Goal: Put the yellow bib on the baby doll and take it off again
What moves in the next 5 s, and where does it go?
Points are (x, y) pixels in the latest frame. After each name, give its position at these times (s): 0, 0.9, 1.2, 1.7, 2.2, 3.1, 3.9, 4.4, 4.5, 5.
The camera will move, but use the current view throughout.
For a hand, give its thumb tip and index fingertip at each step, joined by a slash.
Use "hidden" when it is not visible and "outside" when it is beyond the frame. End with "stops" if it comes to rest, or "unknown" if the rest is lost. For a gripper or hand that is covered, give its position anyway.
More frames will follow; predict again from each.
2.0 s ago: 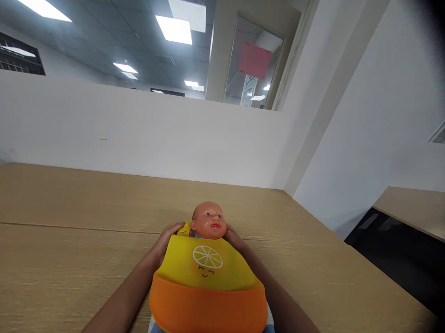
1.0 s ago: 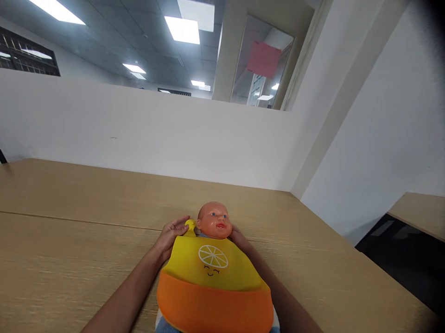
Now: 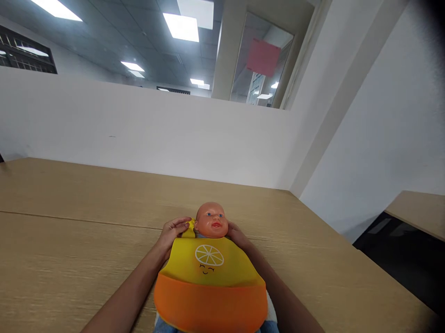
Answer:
baby doll in blue overalls: (212, 294) (210, 298) (210, 298) (210, 298) (210, 298) (209, 302) stops
left hand: (194, 224)/(191, 219) (189, 230)/(193, 228) (180, 235)/(188, 234) (184, 238)/(185, 242) (179, 244)/(187, 242) (202, 222)/(203, 227) (201, 222)/(199, 230) (199, 222)/(200, 229) (198, 223)/(200, 227) (197, 222)/(200, 226)
right hand: (218, 231)/(211, 220) (225, 233)/(217, 233) (232, 237)/(225, 240) (231, 244)/(226, 243) (236, 243)/(229, 243) (225, 222)/(214, 224) (224, 222)/(214, 222) (223, 222)/(213, 220) stops

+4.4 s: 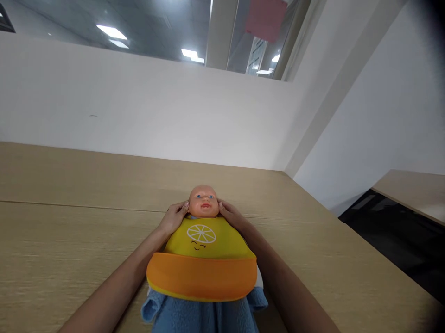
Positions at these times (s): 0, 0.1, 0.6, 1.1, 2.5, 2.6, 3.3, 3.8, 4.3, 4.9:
left hand: (193, 203)/(195, 210) (192, 203)/(195, 207) (191, 202)/(194, 206) (191, 202)/(190, 211) (173, 232)/(179, 219) (176, 226)/(179, 218) (183, 223)/(183, 224) (182, 220)/(182, 220) (180, 221)/(181, 220) (179, 221)/(179, 223)
right hand: (218, 202)/(208, 200) (217, 203)/(208, 197) (218, 202)/(208, 197) (216, 204)/(208, 198) (233, 230)/(228, 218) (232, 230)/(228, 220) (228, 224)/(228, 224) (231, 219)/(233, 220) (233, 216)/(231, 217) (229, 226)/(227, 226)

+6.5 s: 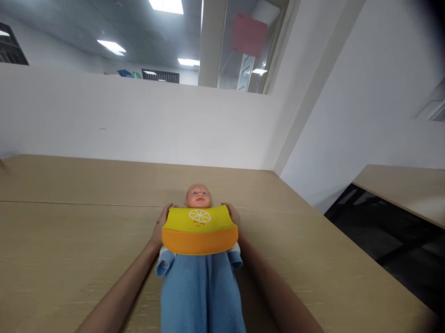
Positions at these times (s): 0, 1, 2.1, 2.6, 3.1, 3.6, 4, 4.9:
yellow and orange bib: (200, 229) (200, 252) stops
baby doll in blue overalls: (200, 255) (200, 271) (200, 275) (202, 278) (202, 277) (202, 287) (202, 295) (198, 286)
right hand: (222, 212)/(221, 206) (232, 267)/(231, 241) (232, 264)/(232, 251) (232, 270)/(239, 281) (234, 282)/(231, 282) (230, 286)/(227, 287) outside/(241, 328) outside

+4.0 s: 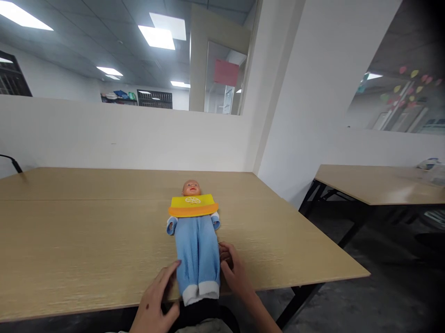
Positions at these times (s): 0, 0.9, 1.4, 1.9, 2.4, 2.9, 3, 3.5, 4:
left hand: (173, 292)/(180, 263) (175, 290)/(189, 271) (172, 289)/(188, 272) (168, 290)/(185, 273) (167, 290)/(186, 272) (167, 288)/(184, 272) (167, 288)/(184, 272) (157, 293)/(163, 272) (162, 223)/(163, 224)
right hand: (223, 262)/(217, 246) (204, 290)/(197, 268) (202, 289)/(198, 266) (199, 292)/(198, 268) (199, 292)/(198, 268) (200, 289)/(200, 267) (200, 290)/(200, 267) (211, 287)/(211, 259) (223, 214)/(222, 216)

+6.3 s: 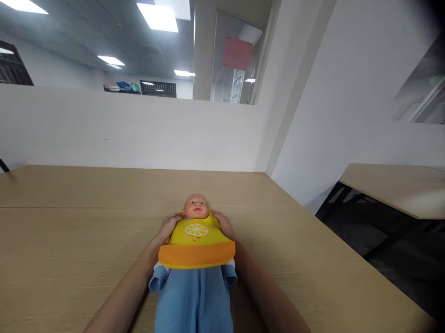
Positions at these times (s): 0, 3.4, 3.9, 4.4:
yellow and orange bib: (197, 241) (186, 312) (186, 311) (187, 299)
baby doll in blue overalls: (195, 269) (188, 320) (187, 323) (188, 315)
left hand: (185, 218)/(186, 214) (181, 243)/(179, 235) stops

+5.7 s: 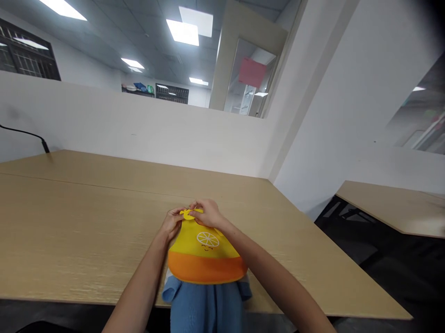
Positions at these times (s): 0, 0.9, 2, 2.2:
yellow and orange bib: (207, 251) (216, 243) (292, 260) (291, 258)

